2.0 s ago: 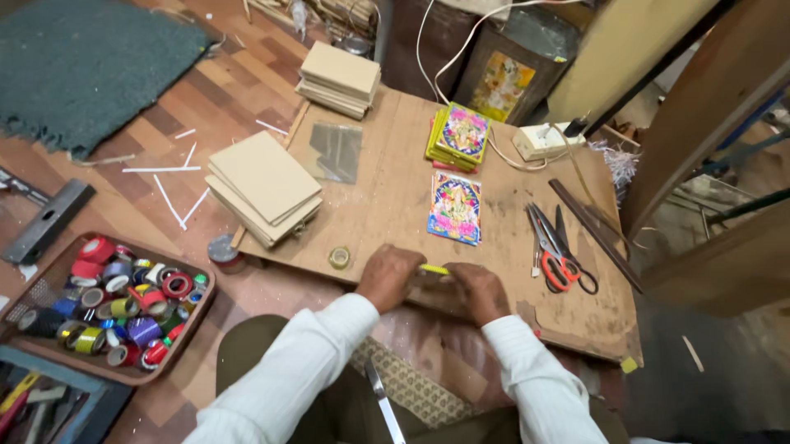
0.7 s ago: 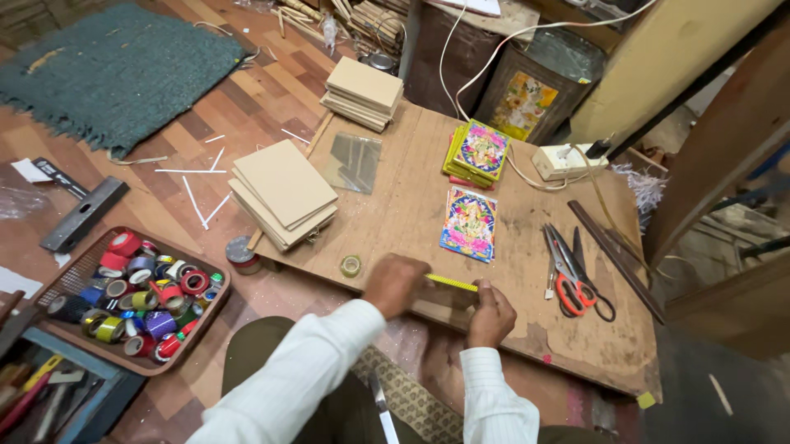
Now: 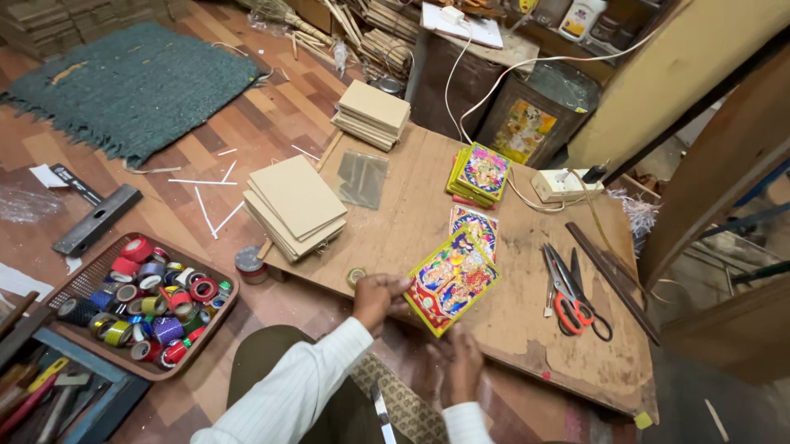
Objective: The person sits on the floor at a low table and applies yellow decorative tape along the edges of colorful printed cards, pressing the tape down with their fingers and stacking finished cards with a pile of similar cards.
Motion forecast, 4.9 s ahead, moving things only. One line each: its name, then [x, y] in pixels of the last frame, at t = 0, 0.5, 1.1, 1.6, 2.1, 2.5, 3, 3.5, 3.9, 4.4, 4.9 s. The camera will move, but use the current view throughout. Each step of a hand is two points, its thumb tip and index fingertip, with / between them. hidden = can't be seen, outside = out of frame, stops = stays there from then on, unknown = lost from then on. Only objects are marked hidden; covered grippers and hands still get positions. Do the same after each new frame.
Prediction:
yellow-edged red deity card: [451, 280] [473, 235] [490, 176] [482, 169] stops
beige backing board: [298, 196] [298, 196] [298, 196] [293, 195] [330, 192] [422, 309] [422, 319] [424, 321] [419, 316] hidden hidden
blue and pink goddess print: [474, 227] [474, 227] [474, 227] [474, 227] [474, 227] [474, 227] [474, 227] [515, 233] [422, 312] stops
left hand: [406, 279]/[406, 282] [402, 307]/[402, 325] [421, 315]/[411, 325] [428, 312]/[426, 311] [403, 310]/[405, 304] [415, 334]/[409, 341] [409, 353]/[413, 343] [410, 340]/[409, 341] [411, 365]/[399, 323] [403, 369]/[402, 341] [404, 368]/[402, 339]
right hand: [461, 330]/[453, 325] [489, 278]/[486, 279] [512, 205]/[517, 212] [311, 253]/[332, 204] [341, 245]/[367, 202] [430, 364]/[444, 326] [486, 288]/[485, 277] [530, 271]/[528, 264] [447, 374]/[441, 352] [439, 370]/[446, 349] [439, 370]/[446, 348]

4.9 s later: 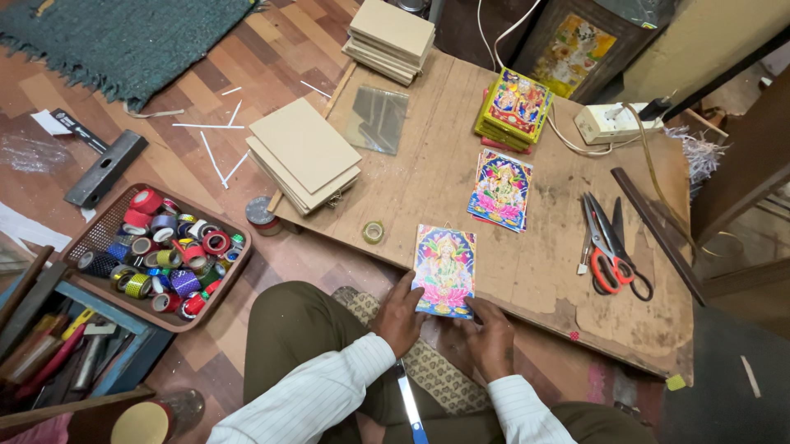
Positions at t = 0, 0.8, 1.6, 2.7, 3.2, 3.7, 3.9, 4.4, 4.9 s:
blue and pink goddess print: [444, 271] [444, 266] [445, 267] [437, 273] [437, 273] [445, 267] [447, 268] [470, 246] [465, 245]
clear cover sheet: [377, 120] [377, 120] [377, 120] [379, 124] [462, 266] [445, 267] [447, 269] [471, 246] [466, 245]
left hand: [424, 317]/[422, 289] [420, 307]/[422, 289] [412, 277]/[403, 267] [415, 268]/[415, 264] [417, 275]/[408, 255] [428, 271]/[410, 267] [436, 268]/[422, 259] [447, 247]/[444, 224] [454, 249]/[443, 224]
right hand: [460, 320]/[468, 298] [460, 319]/[467, 294] [478, 306]/[485, 295] [425, 141]/[426, 142] [504, 272]/[501, 260] [468, 303]/[484, 294] [463, 300]/[473, 286] [470, 259]/[478, 241] [460, 259]/[486, 229]

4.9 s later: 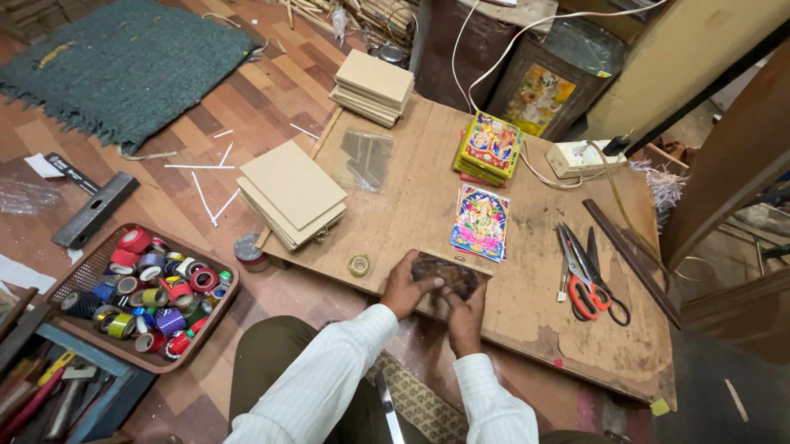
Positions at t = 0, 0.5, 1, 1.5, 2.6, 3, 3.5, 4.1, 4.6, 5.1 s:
blue and pink goddess print: [448, 276] [446, 275] [432, 284] stops
yellow decorative tape roll: [359, 265] [359, 265] [359, 265] [359, 265] [362, 266] [429, 333] [418, 348] [379, 330] stops
left hand: [440, 281]/[428, 257] [441, 277]/[433, 260] [414, 289]/[395, 277] [404, 333]/[400, 317] [370, 275]/[368, 265] [422, 344]/[421, 331] [423, 362]/[409, 349] [402, 338]/[377, 337] [399, 331]/[393, 329] [400, 331]/[393, 327]
right hand: [446, 290]/[470, 260] [450, 290]/[462, 272] [451, 313]/[443, 315] [451, 340]/[465, 327] [459, 339]/[466, 325] [455, 336]/[439, 324] [439, 352]/[438, 348] [460, 344]/[463, 345] stops

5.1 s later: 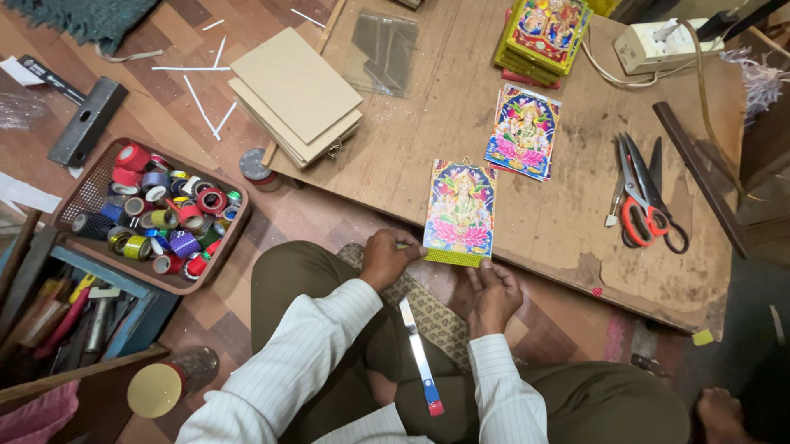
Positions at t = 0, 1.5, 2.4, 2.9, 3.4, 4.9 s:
blue and pink goddess print: [460, 210] [460, 210] [461, 211] [467, 221] [435, 297] [443, 309]
yellow decorative tape roll: [405, 248] [408, 249] [411, 251] [455, 281] hidden hidden
left hand: [423, 250]/[416, 246] [424, 244]/[424, 242] [426, 245]/[424, 242] [448, 256]/[433, 239] [452, 252]/[444, 246] [416, 275]/[434, 247]
right hand: [487, 263]/[490, 267] [492, 256]/[493, 250] [471, 249]/[469, 244] [473, 257]/[475, 245] [463, 291]/[459, 282] [442, 282]/[440, 279]

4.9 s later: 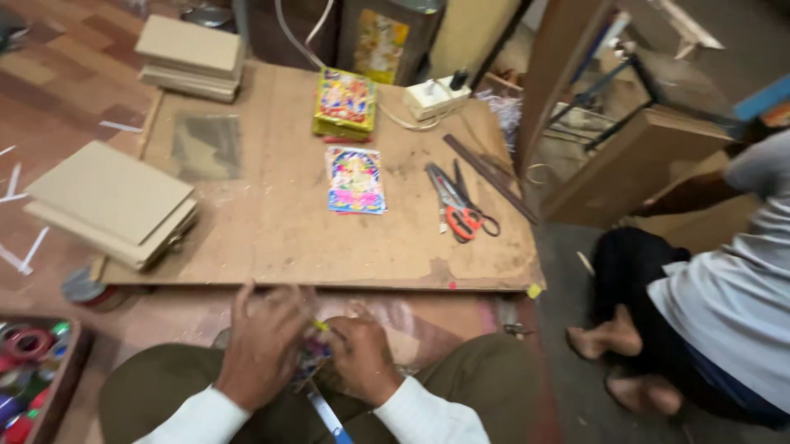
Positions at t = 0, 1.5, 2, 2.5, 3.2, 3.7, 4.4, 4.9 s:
blue and pink goddess print: [314, 350] [328, 271] [334, 270] [335, 271] [342, 274] stops
yellow decorative tape roll: hidden [363, 317] [358, 315] [266, 311] [271, 307] [280, 306] [277, 306] [280, 314]
left hand: [299, 336]/[307, 303] [351, 261]/[345, 245] [366, 325]/[357, 319] [284, 317]/[265, 316] [292, 310]/[288, 296] [294, 308]/[287, 304] [295, 307]/[290, 306] [294, 309]/[294, 310]
right hand: [328, 334]/[326, 332] [372, 283]/[369, 281] [372, 284]/[367, 285] [370, 286]/[366, 287] [391, 295]/[386, 293] [387, 307]/[390, 300] [385, 304]/[389, 298] [387, 294]/[390, 286]

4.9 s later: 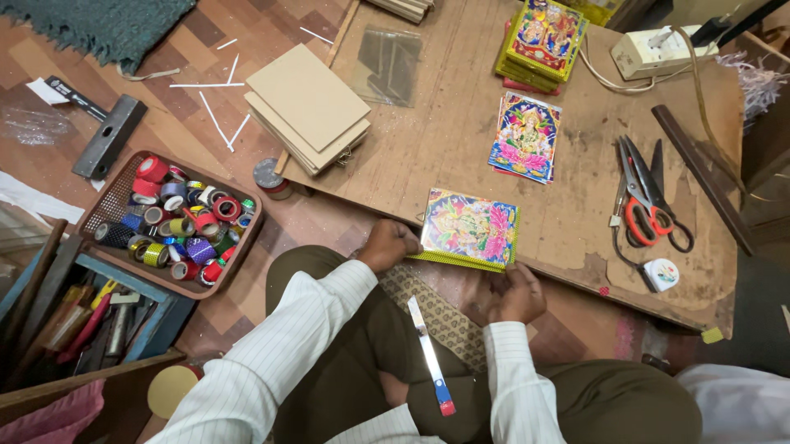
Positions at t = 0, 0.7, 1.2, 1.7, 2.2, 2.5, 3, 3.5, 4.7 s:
beige backing board: hidden hidden [470, 204] [479, 218] [471, 219] [465, 216] [465, 216] [456, 208] hidden
blue and pink goddess print: [469, 228] [476, 234] [470, 204] [479, 218] [471, 219] [465, 216] [465, 216] [456, 208] [475, 198]
yellow decorative tape roll: [402, 247] [412, 261] [464, 252] [527, 241] [518, 243] [516, 243] hidden hidden [517, 252]
left hand: [417, 246]/[416, 248] [423, 254]/[425, 256] [453, 220]/[449, 199] [496, 212]/[488, 212] [492, 209]/[486, 211] [439, 180]/[429, 179] [436, 181]/[429, 188] [441, 173]/[436, 182] [432, 176]/[418, 168]
right hand: [512, 265]/[517, 258] [438, 248]/[439, 243] [514, 231]/[515, 219] [510, 233]/[511, 225] [512, 218]/[512, 220] [511, 217]/[512, 221] [511, 221]/[517, 210] [494, 216]/[484, 196] [517, 221]/[519, 218]

